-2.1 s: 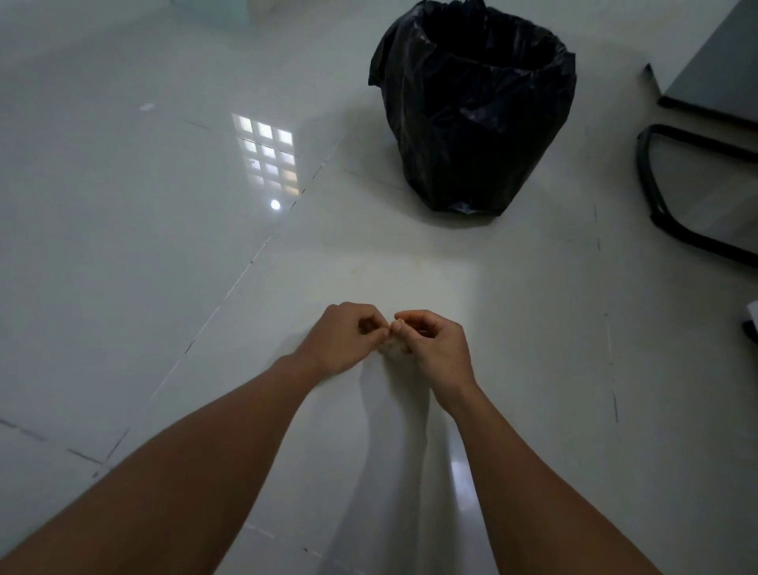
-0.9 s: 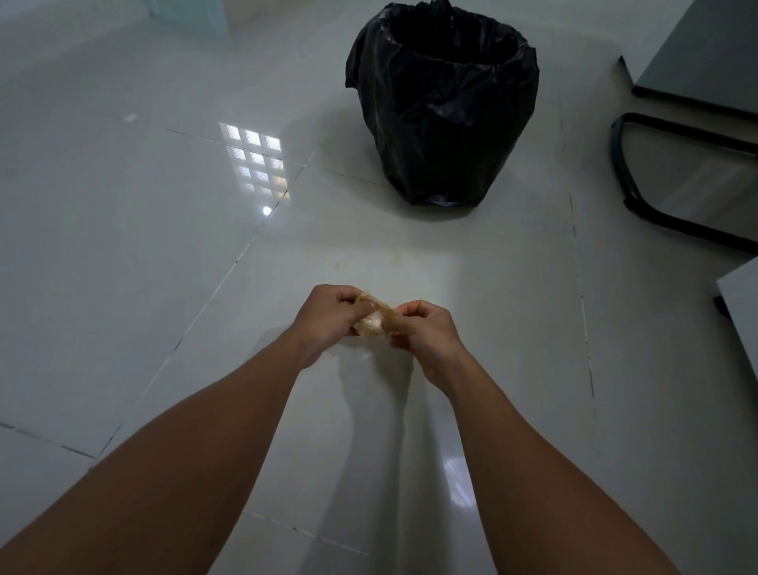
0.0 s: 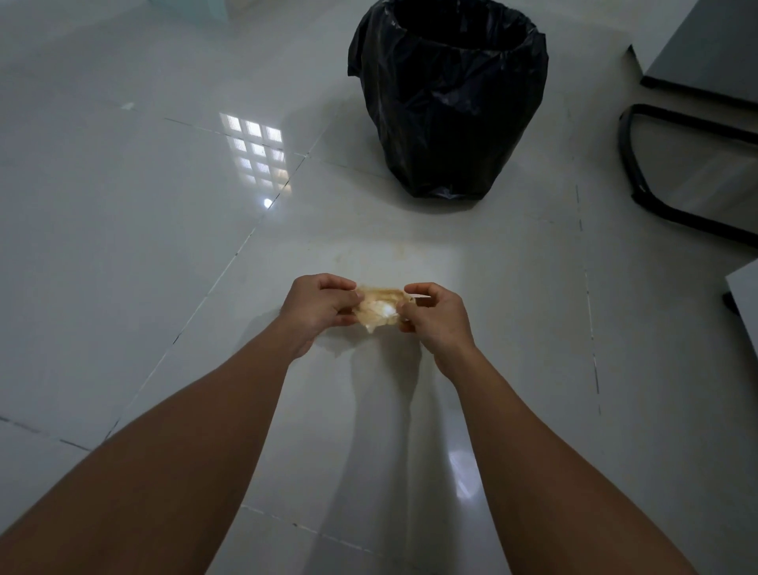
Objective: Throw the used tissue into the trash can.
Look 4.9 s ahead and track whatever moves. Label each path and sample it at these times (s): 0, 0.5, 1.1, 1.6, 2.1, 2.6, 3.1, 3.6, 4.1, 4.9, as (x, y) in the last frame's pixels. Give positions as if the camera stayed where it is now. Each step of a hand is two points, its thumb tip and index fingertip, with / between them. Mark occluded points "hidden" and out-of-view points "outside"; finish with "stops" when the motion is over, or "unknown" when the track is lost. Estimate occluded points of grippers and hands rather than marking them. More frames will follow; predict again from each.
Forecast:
crumpled brown-stained tissue: (380, 307) (395, 316) (359, 334) (484, 361) (443, 341) (422, 243) (349, 215) (417, 253) (363, 254) (340, 207)
left hand: (362, 297)/(356, 290) (350, 349)/(309, 286) (310, 328)/(298, 295) (307, 327)/(297, 297) (294, 319)/(296, 292) (297, 298)/(270, 263) (298, 300)/(271, 260) (289, 303)/(270, 262) stops
right hand: (402, 307)/(405, 290) (361, 355)/(373, 313) (355, 359)/(357, 324) (465, 385)/(487, 349) (420, 357)/(434, 328) (408, 255)/(419, 234) (338, 228)/(340, 208) (419, 263)/(415, 243) (359, 268)/(356, 241) (327, 212)/(329, 201)

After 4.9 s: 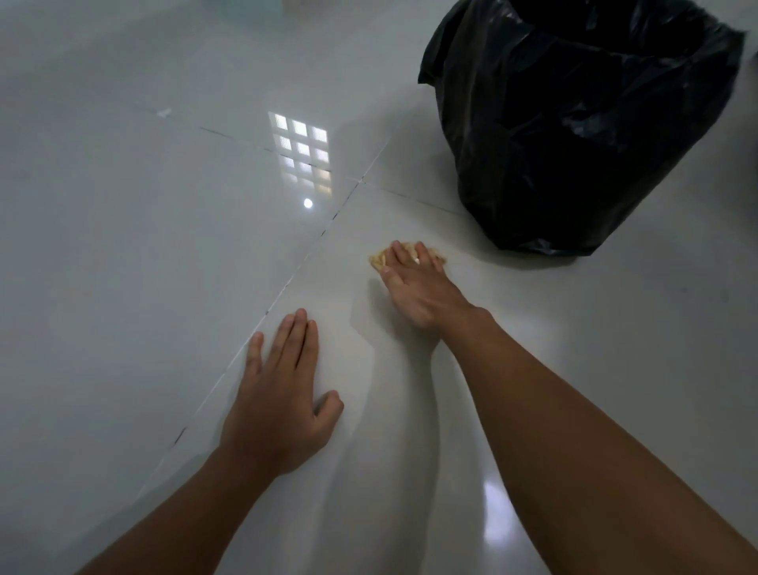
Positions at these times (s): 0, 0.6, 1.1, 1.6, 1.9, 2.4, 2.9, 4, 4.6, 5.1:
crumpled brown-stained tissue: (403, 257) (493, 328) (433, 283) (413, 504) (539, 429) (455, 354) (504, 438) (533, 572) (553, 530) (430, 414)
left hand: (327, 394)/(308, 328) (331, 393)/(309, 327) (325, 390)/(311, 327) (331, 404)/(311, 335) (333, 403)/(311, 339) (331, 404)/(312, 338) (332, 408)/(310, 338) (328, 412)/(306, 356) (329, 411)/(307, 358) (329, 421)/(307, 364)
right hand: (387, 266)/(388, 246) (495, 330)/(487, 302) (422, 305)/(421, 270) outside/(385, 493) (525, 458)/(519, 407) (428, 382)/(444, 335) (460, 487)/(494, 419) outside/(523, 530) (514, 559)/(539, 481) (409, 450)/(409, 393)

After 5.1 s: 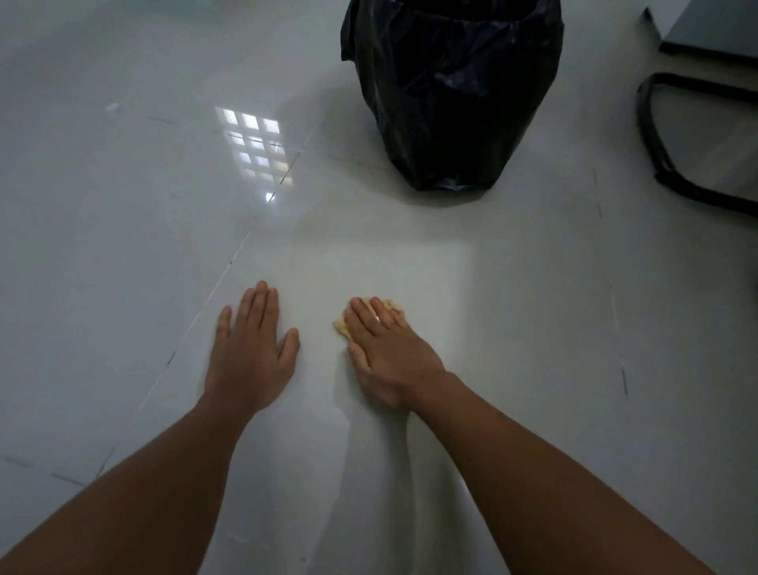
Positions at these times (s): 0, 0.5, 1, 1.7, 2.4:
crumpled brown-stained tissue: (367, 317) (417, 306) (389, 310) (415, 300) outside
left hand: (290, 333)/(269, 298) (291, 335)/(269, 298) (290, 335)/(269, 298) (291, 284)/(285, 247) outside
right hand: (352, 342)/(350, 305) (448, 308)/(449, 285) (405, 314)/(397, 309) (417, 296)/(425, 305) outside

